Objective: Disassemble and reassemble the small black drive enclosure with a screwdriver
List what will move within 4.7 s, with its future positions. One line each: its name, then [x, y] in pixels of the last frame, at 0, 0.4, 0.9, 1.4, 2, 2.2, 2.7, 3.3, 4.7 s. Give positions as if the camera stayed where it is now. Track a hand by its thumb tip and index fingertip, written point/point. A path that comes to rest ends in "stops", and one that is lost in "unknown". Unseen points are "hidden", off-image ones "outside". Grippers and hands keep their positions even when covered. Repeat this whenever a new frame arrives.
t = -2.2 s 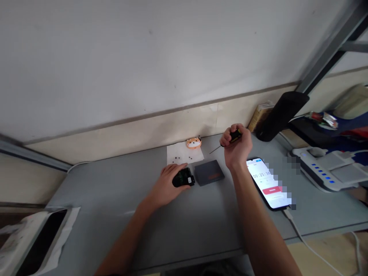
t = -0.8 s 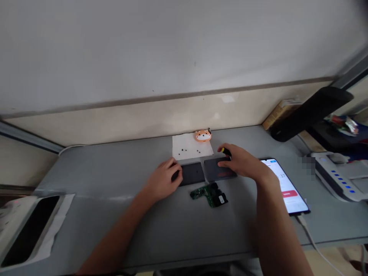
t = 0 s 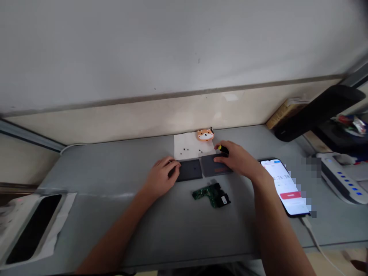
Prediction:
left hand: [176, 166]/[181, 167] [198, 191]/[205, 185] [188, 192]/[205, 196] [190, 187]/[199, 190] [175, 165]/[175, 164] [176, 166]/[176, 164] [176, 166]/[177, 164] [176, 165]/[177, 164] [175, 165]/[180, 164]

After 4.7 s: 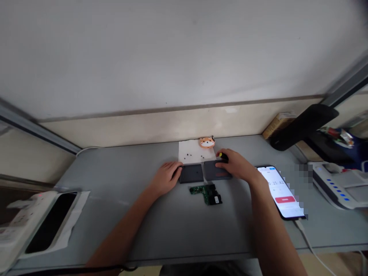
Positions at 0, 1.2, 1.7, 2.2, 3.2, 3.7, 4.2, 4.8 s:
black and yellow screwdriver: [223, 156] [208, 168] [205, 170] [203, 175] [221, 152] [218, 153] [221, 154] [215, 158]
green circuit board: [208, 193] [193, 164] [194, 167] [194, 172] [198, 173] stops
left hand: [179, 168]/[184, 168] [175, 169]/[178, 169] [177, 170]/[181, 168] [176, 170]/[180, 171] [197, 180]/[200, 164] [197, 181]/[200, 165] [194, 175]/[195, 166] [191, 168]/[193, 170]
right hand: [218, 163]/[215, 158] [201, 175]/[197, 168] [200, 177]/[196, 171] [199, 183]/[195, 173] [224, 138]/[220, 151] [230, 138]/[220, 151] [231, 135]/[224, 150] [221, 141]/[217, 155]

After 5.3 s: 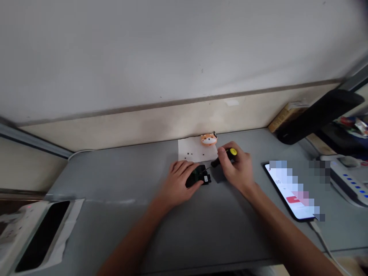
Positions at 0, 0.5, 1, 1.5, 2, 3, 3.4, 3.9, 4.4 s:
black and yellow screwdriver: [219, 161] [215, 162] [212, 163] [207, 158] [214, 159] [212, 160] [214, 159] [211, 161] [211, 162]
left hand: [201, 178]/[200, 166] [201, 183]/[201, 165] [201, 183]/[199, 171] [201, 182]/[201, 173] [201, 182]/[201, 174] stops
right hand: [217, 148]/[220, 157] [215, 149]/[217, 156] [210, 150]/[214, 158] [199, 151]/[205, 157] [212, 145]/[214, 151] [215, 149]/[214, 153] [216, 148]/[215, 152] [211, 152]/[212, 156] [207, 157]/[209, 159]

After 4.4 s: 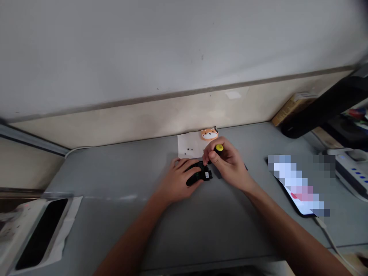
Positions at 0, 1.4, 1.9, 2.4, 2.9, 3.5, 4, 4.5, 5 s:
black and yellow screwdriver: [212, 158] [219, 157] [221, 156] [220, 154] [215, 156] [222, 156] [216, 156] [219, 153] [220, 153]
right hand: [208, 152]/[210, 154] [217, 144]/[220, 151] [222, 140]/[222, 148] [224, 138]/[221, 148] [219, 144]/[215, 154] [221, 139]/[222, 150] [225, 141]/[218, 153] [230, 136]/[218, 153] [227, 136]/[220, 144]

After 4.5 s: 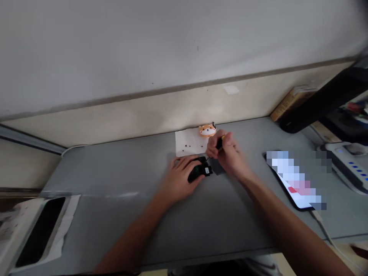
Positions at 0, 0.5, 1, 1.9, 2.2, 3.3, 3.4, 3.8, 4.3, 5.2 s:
black and yellow screwdriver: [216, 149] [217, 149] [219, 147] [218, 146] [220, 151] [221, 150] [218, 147] [217, 147] [221, 150] [222, 135]
right hand: [227, 131]/[215, 148] [224, 131]/[218, 140] [228, 128]/[219, 141] [224, 130]/[212, 136] [219, 138]/[218, 147] [227, 132]/[216, 143] [231, 128]/[212, 140] [227, 130]/[217, 140] [224, 133]/[218, 141] [229, 124]/[224, 130]

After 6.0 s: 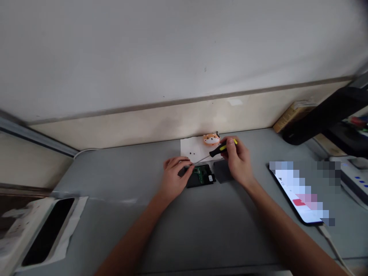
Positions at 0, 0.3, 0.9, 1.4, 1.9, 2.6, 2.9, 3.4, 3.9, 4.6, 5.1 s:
black and yellow screwdriver: [216, 152] [217, 152] [217, 151] [218, 151] [219, 150] [211, 156] [209, 157] [206, 159] [195, 163] [201, 156] [200, 155]
left hand: [190, 164]/[192, 165] [191, 164]/[193, 166] [191, 164]/[193, 166] [191, 164]/[193, 166] [191, 165]/[193, 167] [181, 162]/[188, 164] [184, 164]/[189, 170] [187, 166]/[190, 173] stops
right hand: [227, 137]/[220, 145] [228, 137]/[220, 145] [230, 136]/[222, 144] [231, 135]/[222, 144] [234, 134]/[223, 143] [217, 144]/[214, 149] [214, 146]/[212, 150] [211, 150]/[210, 153] [192, 159]/[192, 159] [214, 136]/[203, 148] [211, 139]/[200, 145]

